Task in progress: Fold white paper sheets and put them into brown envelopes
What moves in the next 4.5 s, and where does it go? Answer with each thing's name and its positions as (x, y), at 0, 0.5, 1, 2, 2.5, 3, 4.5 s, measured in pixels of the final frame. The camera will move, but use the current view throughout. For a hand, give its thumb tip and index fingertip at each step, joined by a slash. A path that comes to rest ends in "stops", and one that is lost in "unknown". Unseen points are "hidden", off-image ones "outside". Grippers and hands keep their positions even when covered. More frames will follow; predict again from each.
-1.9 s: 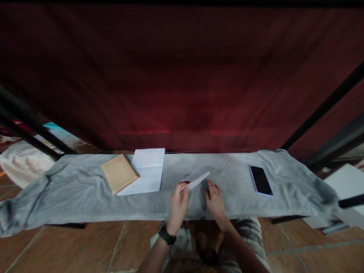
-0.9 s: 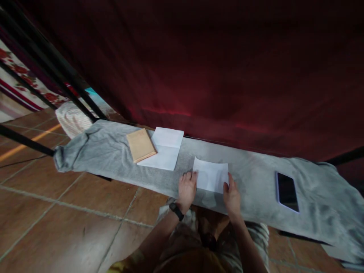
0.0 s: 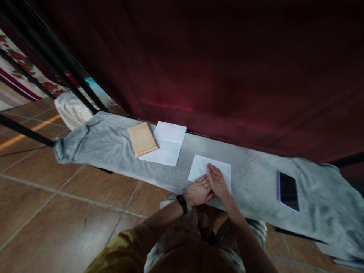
left hand: (214, 196)/(216, 184) (216, 200)/(215, 186) (211, 197)/(213, 189) (213, 170)/(214, 161) (212, 175)/(215, 167) (213, 175)/(216, 167) (207, 185)/(212, 177)
right hand: (209, 175)/(206, 167) (210, 176)/(208, 168) (212, 185)/(209, 175) (213, 192)/(206, 183) (212, 194)/(206, 186) stops

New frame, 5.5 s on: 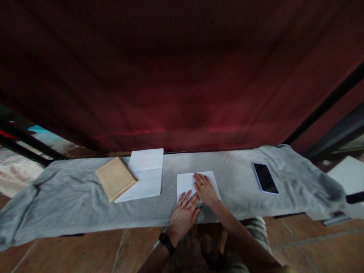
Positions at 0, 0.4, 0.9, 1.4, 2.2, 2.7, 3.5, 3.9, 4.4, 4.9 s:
left hand: (199, 211)/(201, 199) (198, 210)/(201, 199) (198, 210)/(201, 200) (197, 206)/(199, 193) (188, 188)/(183, 177) (186, 190)/(184, 178) (186, 188)/(180, 179) (204, 187)/(201, 176) (182, 190)/(177, 180) (181, 189)/(182, 189)
right hand: (196, 185)/(193, 177) (198, 185)/(195, 177) (194, 188)/(192, 179) (202, 187)/(201, 177) (202, 187)/(202, 177) (192, 188)/(191, 180) (208, 189)/(211, 178) stops

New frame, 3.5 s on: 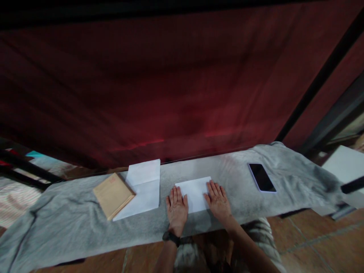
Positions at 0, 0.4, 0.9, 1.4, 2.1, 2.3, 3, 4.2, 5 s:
folded white paper sheet: (195, 195) (195, 195) (195, 194) (194, 196) (188, 178) (192, 192) (192, 198) (201, 191) (201, 190)
left hand: (184, 197)/(179, 188) (202, 193)/(199, 183) (181, 199)/(175, 190) (180, 198)/(181, 198) (181, 203)/(185, 198) (188, 214)/(193, 210) (180, 218)/(184, 210) (201, 207)/(197, 194) (197, 196)/(193, 185)
right hand: (207, 195)/(209, 184) (208, 195)/(208, 184) (206, 195)/(208, 183) (206, 196)/(208, 184) (214, 197)/(215, 183) (215, 200)/(212, 186) (213, 212)/(204, 208) unknown

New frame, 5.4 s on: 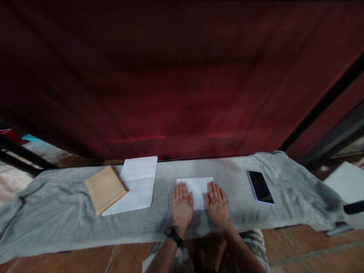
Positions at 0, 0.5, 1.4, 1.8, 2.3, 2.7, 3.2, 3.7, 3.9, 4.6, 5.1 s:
left hand: (190, 196)/(185, 184) (190, 190)/(187, 180) (190, 191)/(185, 180) (181, 198)/(176, 188) (195, 207)/(191, 194) (190, 210)/(187, 196) (205, 195)/(198, 184) (183, 201)/(177, 189) (182, 199)/(177, 188) (177, 206)/(178, 192) (181, 218)/(191, 207)
right hand: (206, 196)/(209, 184) (204, 193)/(206, 183) (206, 193)/(209, 183) (207, 194)/(210, 183) (207, 194)/(209, 184) (201, 207)/(198, 196) (208, 211)/(205, 197) (207, 196)/(204, 186) (204, 182)/(202, 175) (211, 188)/(211, 192) (216, 201)/(211, 200)

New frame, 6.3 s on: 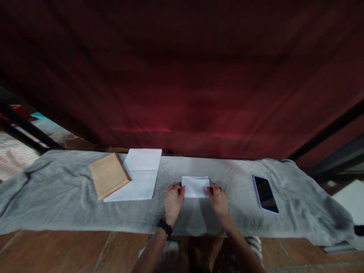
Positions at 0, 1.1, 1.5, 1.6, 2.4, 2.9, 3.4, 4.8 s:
left hand: (182, 188)/(182, 192) (184, 186)/(182, 184) (196, 190)/(192, 179) (192, 190)/(189, 179) (188, 192)/(188, 179) (186, 192)/(183, 180) (196, 200)/(197, 190) (178, 197)/(174, 189)
right hand: (210, 189)/(209, 188) (198, 193)/(199, 181) (200, 193)/(199, 182) (200, 193)/(200, 181) (194, 192)/(194, 181) (205, 195)/(207, 183) (206, 195)/(207, 184) (206, 195)/(205, 186)

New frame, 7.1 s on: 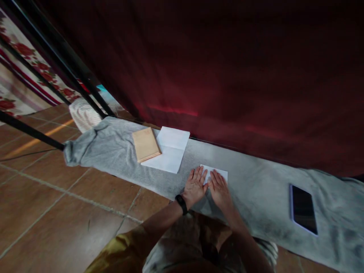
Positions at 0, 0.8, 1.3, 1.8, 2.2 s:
left hand: (208, 184)/(207, 171) (207, 183)/(207, 171) (220, 185)/(221, 174) (219, 175)/(220, 167) (213, 171)/(216, 167)
right hand: (211, 183)/(211, 173) (219, 186)/(224, 175) (218, 199)/(220, 187) (222, 201)/(220, 188) (222, 202)/(220, 189)

